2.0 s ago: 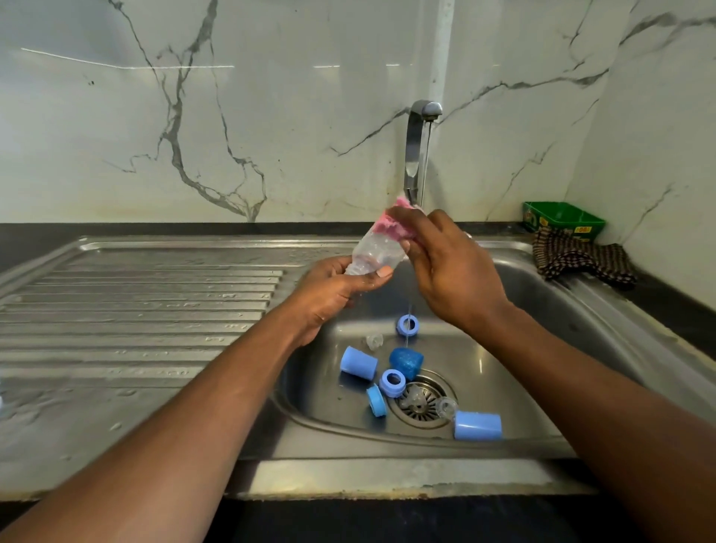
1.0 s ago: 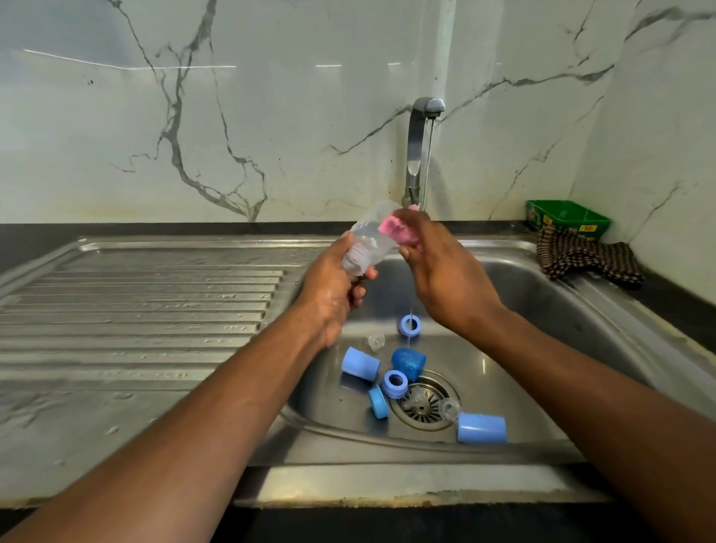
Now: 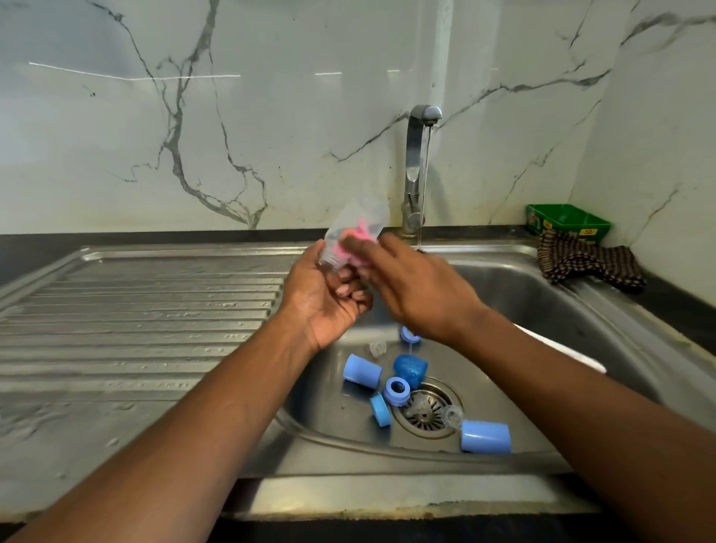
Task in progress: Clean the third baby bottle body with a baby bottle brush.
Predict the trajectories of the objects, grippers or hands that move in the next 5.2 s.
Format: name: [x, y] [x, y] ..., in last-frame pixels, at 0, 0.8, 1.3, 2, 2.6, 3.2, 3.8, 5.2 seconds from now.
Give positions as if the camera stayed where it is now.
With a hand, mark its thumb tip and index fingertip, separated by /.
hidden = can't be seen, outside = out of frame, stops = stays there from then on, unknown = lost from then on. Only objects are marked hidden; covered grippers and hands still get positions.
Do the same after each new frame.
small clear baby bottle: [356, 227] [380, 207] [401, 232] [377, 273] [386, 246] [374, 226] [399, 242] [388, 267]
pink sponge bottle brush with white handle: [356, 243] [411, 248] [454, 232] [401, 255] [428, 233] [421, 228] [453, 241] [422, 242]
left hand: [329, 240]/[357, 255] [341, 215]/[374, 230] [371, 238]/[371, 248] [376, 287]/[383, 260] [372, 266]/[353, 243] [367, 249]/[345, 248] [378, 271]/[370, 243] [377, 288]/[371, 251]
right hand: [365, 272]/[344, 234] [408, 230]/[392, 241] [448, 217]/[433, 229] [388, 254]/[377, 239] [425, 232]/[422, 218] [416, 223]/[413, 212] [437, 221]/[434, 223] [419, 243]/[421, 228]

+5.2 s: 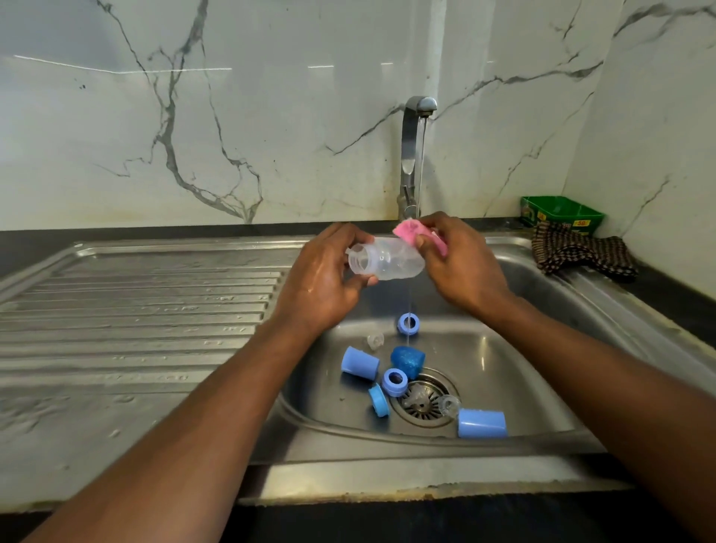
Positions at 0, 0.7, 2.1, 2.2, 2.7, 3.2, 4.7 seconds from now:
small clear baby bottle: [386, 259] [367, 219] [359, 279] [355, 283] [333, 268] [344, 278] [340, 280]
pink sponge bottle brush with white handle: [418, 234] [395, 251] [409, 231] [389, 240] [375, 224] [354, 244] [363, 237]
left hand: [375, 279]/[369, 243] [341, 220]/[337, 242] [371, 215]/[368, 246] [357, 217]/[371, 244] [348, 212]/[352, 227] [318, 224]/[348, 240] [343, 222]/[342, 235]
right hand: [416, 235]/[418, 220] [387, 250]/[381, 237] [404, 228]/[401, 213] [385, 236]/[374, 218] [363, 219]/[367, 205] [348, 237]/[343, 224] [358, 226]/[359, 230]

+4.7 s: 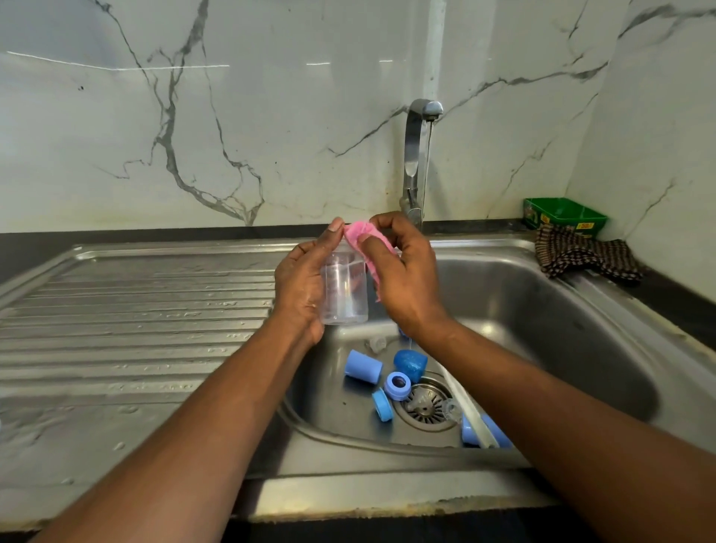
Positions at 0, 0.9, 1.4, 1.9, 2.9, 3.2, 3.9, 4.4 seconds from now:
small clear baby bottle: [343, 286] [342, 309] [334, 332] [332, 304] [340, 319] [331, 318] [341, 285] [355, 285]
pink sponge bottle brush with white handle: [368, 243] [400, 281] [373, 291] [378, 292] [371, 285] [361, 288] [383, 255] [379, 257]
left hand: [347, 228]/[346, 239] [350, 221]/[361, 261] [357, 249]/[359, 266] [314, 231]/[319, 256] [347, 259]/[342, 265] [318, 251]/[311, 259] [295, 217]/[314, 243] [320, 221]/[333, 239]
right hand: [363, 232]/[363, 236] [368, 270]/[364, 272] [359, 334]/[356, 303] [359, 317]/[373, 303] [351, 314]/[346, 279] [352, 294]/[331, 280] [360, 263]/[362, 261] [353, 244]/[353, 252]

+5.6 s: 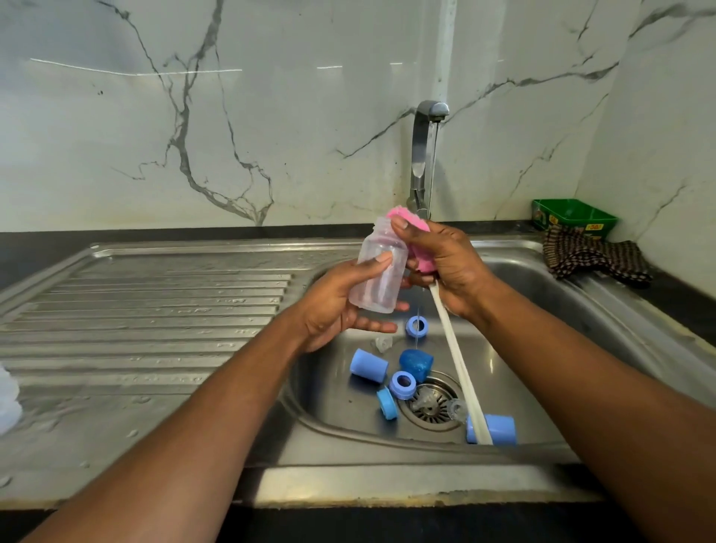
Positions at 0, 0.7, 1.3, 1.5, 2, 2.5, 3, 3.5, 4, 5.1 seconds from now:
small clear baby bottle: [379, 268] [365, 255] [356, 263] [357, 275] [357, 273] [359, 275] [350, 277] [340, 268] [358, 271] [349, 248]
pink sponge bottle brush with white handle: [414, 235] [396, 233] [405, 248] [406, 248] [405, 258] [406, 280] [386, 283] [356, 271] [363, 272] [349, 250]
left hand: [401, 264]/[400, 266] [391, 269]/[354, 257] [374, 289]/[349, 248] [346, 292]/[353, 254] [358, 295]/[349, 255] [361, 300]/[360, 257] [348, 298]/[346, 261] [332, 281]/[327, 246] [359, 265]/[352, 244] [341, 223]/[334, 223]
right hand: [395, 224]/[389, 232] [395, 217]/[381, 214] [399, 240]/[393, 236] [400, 236]/[398, 242] [403, 248]/[402, 256] [394, 273]/[411, 263] [401, 289]/[383, 271] [378, 265]/[412, 294] [392, 284]/[416, 288] [419, 281]/[414, 317]

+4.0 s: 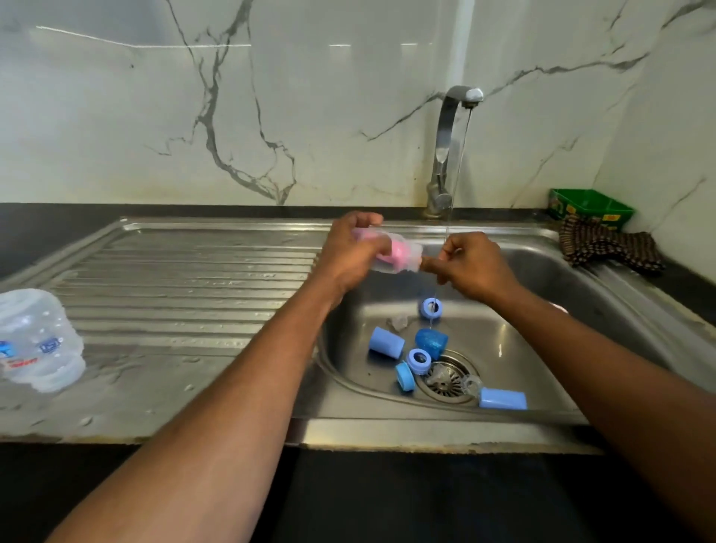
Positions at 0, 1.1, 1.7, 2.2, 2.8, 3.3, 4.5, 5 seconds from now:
small clear baby bottle: [387, 251] [382, 228] [384, 250] [399, 222] [393, 230] [388, 240] [392, 228] [402, 244]
pink sponge bottle brush with white handle: [390, 252] [382, 229] [382, 248] [393, 216] [392, 223] [383, 236] [385, 225] [399, 244]
left hand: [388, 244]/[382, 224] [376, 204]/[368, 204] [377, 225]/[355, 236] [383, 210]/[382, 198] [379, 217]/[373, 213] [398, 223]/[369, 222] [391, 209]/[360, 208] [381, 219]/[367, 226]
right hand: [418, 264]/[441, 269] [448, 261]/[441, 295] [442, 266]/[447, 278] [458, 258]/[448, 286] [448, 263]/[445, 291] [428, 279]/[439, 285] [444, 263]/[442, 287] [443, 263]/[440, 283]

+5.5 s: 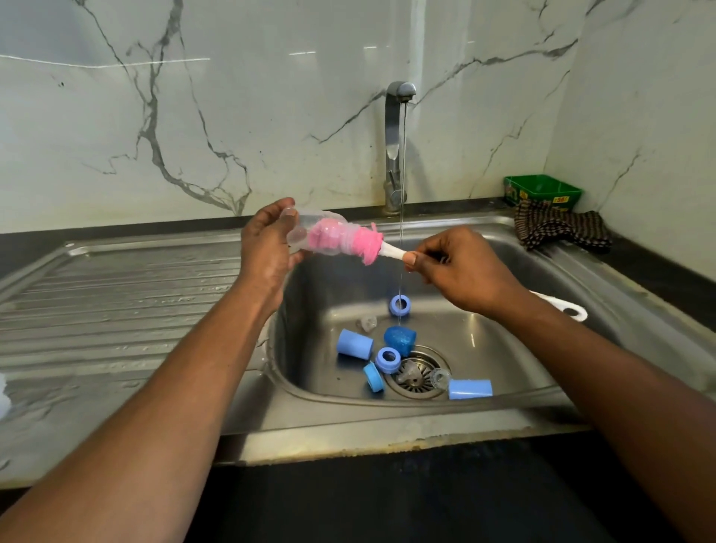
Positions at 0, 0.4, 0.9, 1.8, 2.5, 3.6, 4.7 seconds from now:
small clear baby bottle: [322, 233] [329, 236] [343, 232] [339, 247] [328, 212] [331, 217] [345, 216]
pink sponge bottle brush with white handle: [346, 238] [344, 236] [348, 232] [341, 247] [351, 218] [348, 222] [351, 215]
left hand: [296, 214]/[294, 204] [319, 209]/[307, 209] [317, 209]/[304, 214] [355, 215]/[348, 243] [331, 204]/[306, 197] [320, 222]/[311, 204] [331, 210]/[323, 209]
right hand: [403, 253]/[405, 268] [399, 250]/[394, 267] [403, 248]/[401, 266] [389, 256]/[394, 271] [399, 242]/[400, 274] [396, 244]/[404, 281] [403, 237]/[406, 275]

